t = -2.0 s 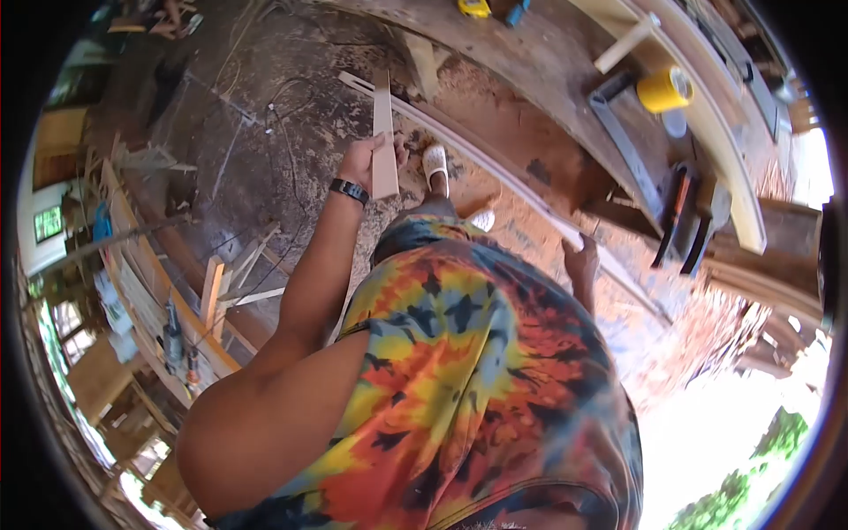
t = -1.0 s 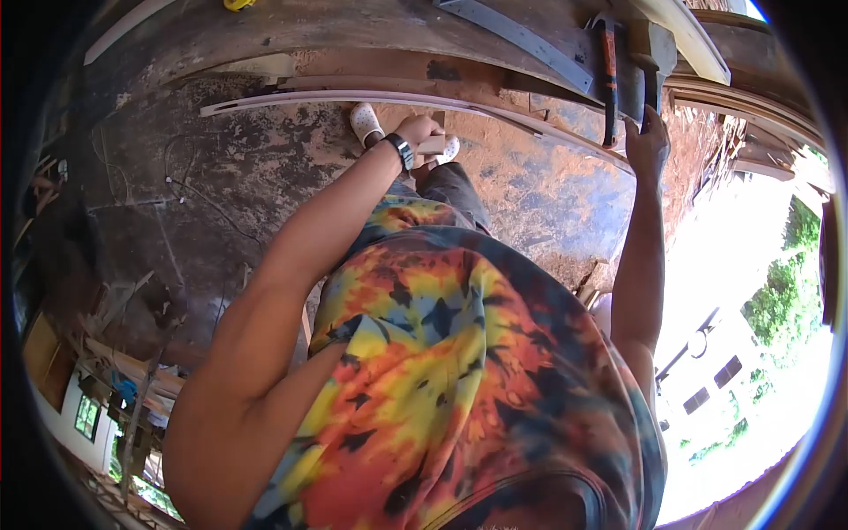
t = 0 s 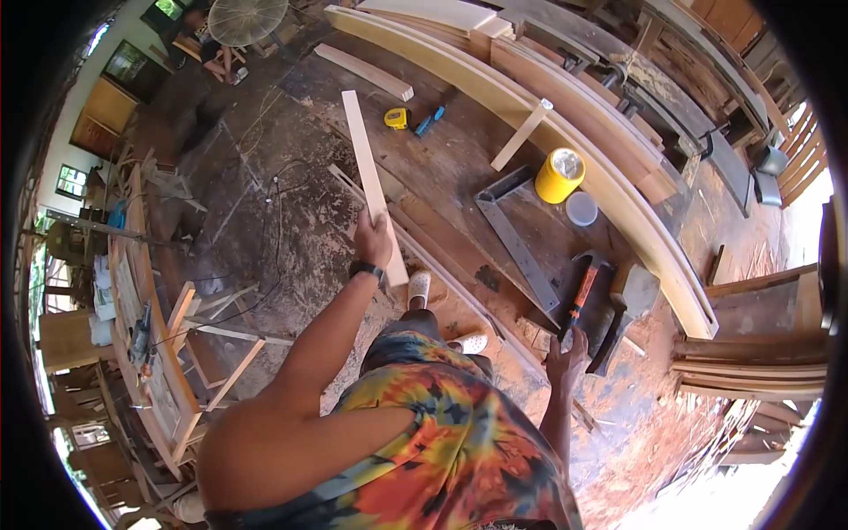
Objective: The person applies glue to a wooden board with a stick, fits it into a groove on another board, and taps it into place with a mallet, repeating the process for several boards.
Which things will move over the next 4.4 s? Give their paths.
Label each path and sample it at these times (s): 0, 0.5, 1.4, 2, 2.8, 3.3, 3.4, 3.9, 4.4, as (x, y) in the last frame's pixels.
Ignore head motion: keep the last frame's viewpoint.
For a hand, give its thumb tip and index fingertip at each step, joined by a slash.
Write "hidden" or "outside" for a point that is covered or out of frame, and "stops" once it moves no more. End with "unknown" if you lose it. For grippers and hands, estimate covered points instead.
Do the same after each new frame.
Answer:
thin flat wooden slat: (372, 185) (361, 102) (361, 88) stops
wide pale wooden panel: (427, 11) (427, 11) (413, 2) (428, 11) (430, 3) outside outside (313, 234) (356, 322)
left hand: (381, 214)/(371, 203) (371, 113)/(370, 114) (434, 12)/(437, 18) (414, 10)/(411, 16) outside outside outside (291, 242)/(300, 249) (344, 311)/(347, 314)
right hand: (556, 339)/(575, 326) (552, 347)/(571, 344) (443, 137)/(454, 124) (443, 144)/(461, 130) (442, 145)/(460, 131) (441, 143)/(459, 129) (440, 141)/(459, 128) (387, 218)/(383, 221) (380, 328)/(383, 328)

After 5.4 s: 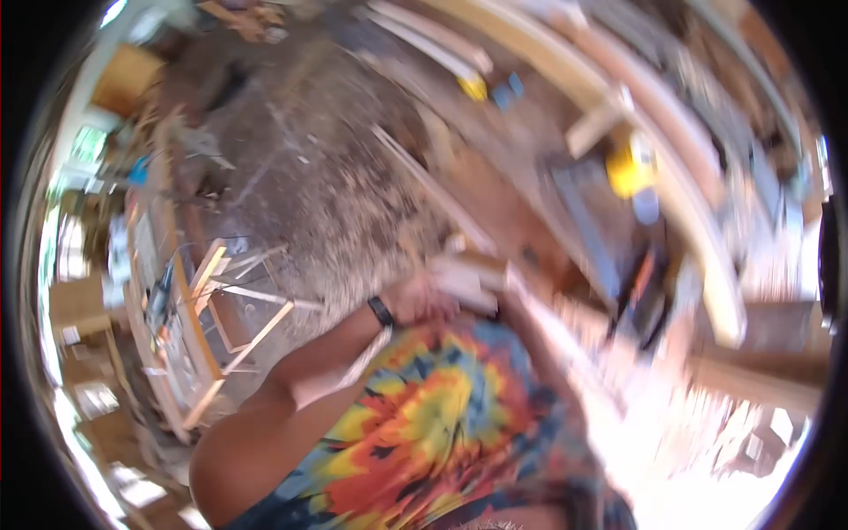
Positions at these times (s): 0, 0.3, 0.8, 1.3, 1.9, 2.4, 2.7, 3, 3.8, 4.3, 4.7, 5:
wide pale wooden panel: (466, 281) (478, 280) (516, 280) (540, 286) (553, 289) (563, 299) (556, 296) (554, 290) (544, 287) stops
left hand: (436, 268)/(456, 298) (425, 261)/(430, 270) (492, 258)/(492, 267) (521, 258)/(516, 268) (536, 263)/(532, 272) (542, 273)/(539, 281) (538, 274)/(535, 281) (534, 272)/(533, 279) (530, 272)/(528, 278) stops
right hand: (482, 280)/(483, 274) (482, 291)/(482, 298) (529, 293)/(522, 297) (550, 298)/(543, 301) (564, 309)/(555, 311) (577, 319)/(567, 320) (566, 318)/(559, 316) (570, 311)/(561, 312) (569, 329)/(565, 336) stops

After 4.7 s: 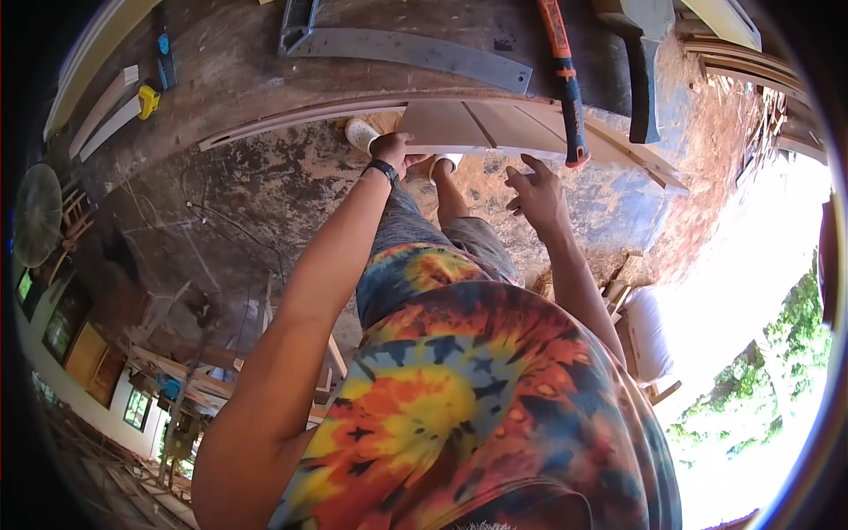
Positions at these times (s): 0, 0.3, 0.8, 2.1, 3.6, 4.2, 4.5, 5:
wide pale wooden panel: (444, 127) (443, 127) (438, 144) (373, 161) hidden hidden (422, 147) (468, 171)
wooden mallet with dark handle: (639, 42) (639, 42) (639, 42) (638, 287) (427, 256) (454, 198) (467, 209) (400, 213)
left hand: (411, 132)/(416, 134) (411, 132)/(417, 135) (399, 136)/(404, 138) (379, 179)/(365, 157) (404, 152)/(403, 138) (409, 151)/(408, 140) (410, 153)/(407, 137) (499, 168)/(510, 143)
right hand: (511, 171)/(524, 161) (510, 183)/(522, 170) (545, 206)/(557, 177) (548, 289)/(558, 264) (441, 263)/(457, 252) (447, 246)/(452, 237) (444, 254)/(450, 248) (393, 259)/(403, 251)

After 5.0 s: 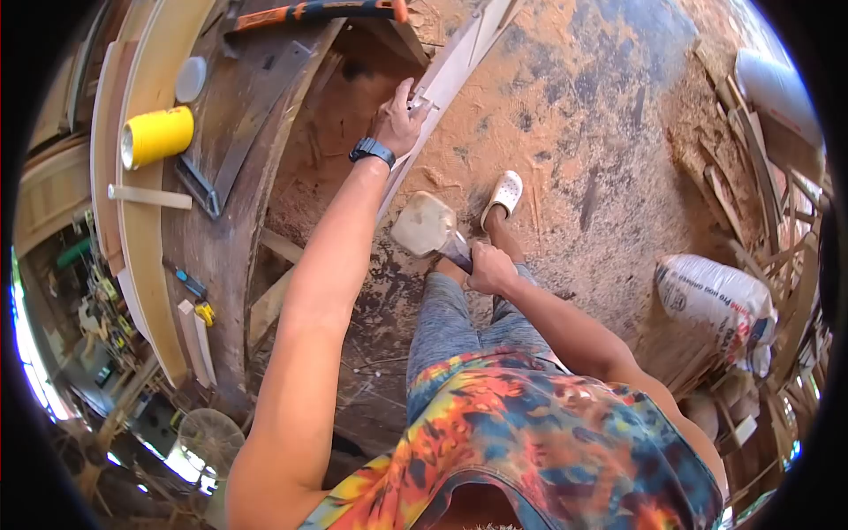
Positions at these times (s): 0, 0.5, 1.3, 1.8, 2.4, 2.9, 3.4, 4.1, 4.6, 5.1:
wooden mallet with dark handle: (429, 228) (372, 250) (396, 213) (388, 209) (399, 191) (411, 180) (421, 198) (595, 248) (577, 233) (357, 46)
left hand: (428, 102)/(412, 79) (427, 94)/(419, 84) (433, 94)/(417, 93) (432, 95)/(415, 95) (429, 94)/(414, 92) (429, 95)/(415, 95) (431, 94)/(417, 91) (429, 103)/(410, 97) (384, 162)/(371, 150) (361, 264)/(356, 264)
right hand: (471, 273)/(478, 258) (410, 267)/(412, 261) (429, 232)/(433, 233) (411, 219)/(413, 220) (425, 216)/(425, 214) (437, 198)/(435, 201) (443, 209)/(443, 211) (587, 281)/(590, 283) (579, 289)/(586, 285) (402, 160)/(421, 110)

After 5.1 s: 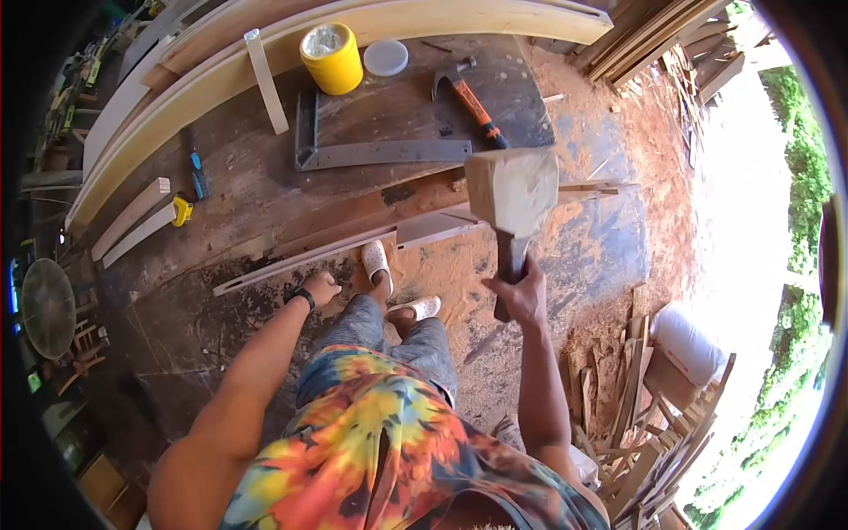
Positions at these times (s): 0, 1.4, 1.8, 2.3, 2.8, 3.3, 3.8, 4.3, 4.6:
wooden mallet with dark handle: (511, 205) (517, 75) stops
glue-tipped wooden stick: (266, 82) (233, 114) (315, 277) (379, 273) (375, 237) stops
left hand: (341, 289)/(332, 284) (235, 134)/(237, 133) (324, 292)/(325, 290) (387, 362)/(362, 362) (367, 366)/(342, 370) stops
right hand: (489, 280)/(507, 262) (304, 201)/(303, 161) (355, 311)/(340, 293) (392, 277)/(385, 268) (380, 238)/(380, 234) (379, 233)/(379, 228) (379, 235)/(380, 230) stops

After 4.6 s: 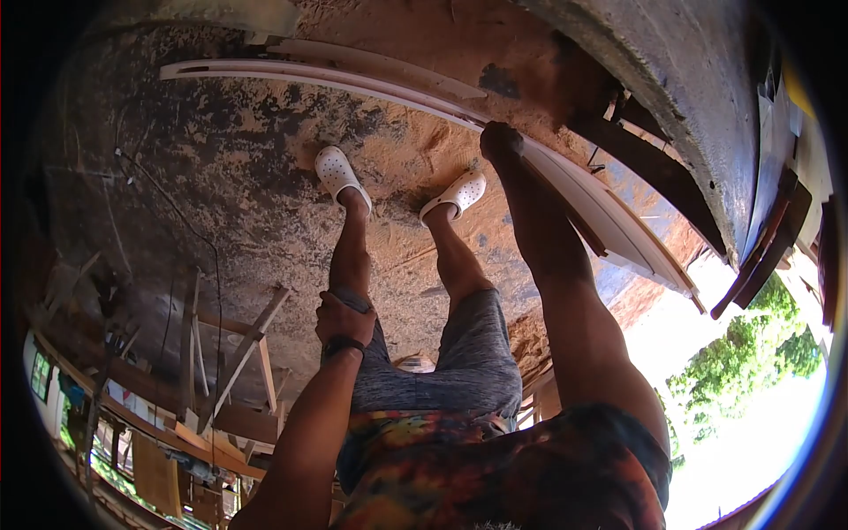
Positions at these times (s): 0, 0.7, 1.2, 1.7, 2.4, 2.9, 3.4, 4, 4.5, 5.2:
glue-tipped wooden stick: (477, 125) (480, 127) (455, 115) (449, 121) (461, 123) (483, 140) hidden hidden hidden (444, 206)
right hand: (489, 135)/(492, 135) (491, 135)/(495, 135) (464, 128)/(468, 125) (449, 139)/(459, 136) (468, 132)/(475, 133) (475, 157)/(481, 157) unknown

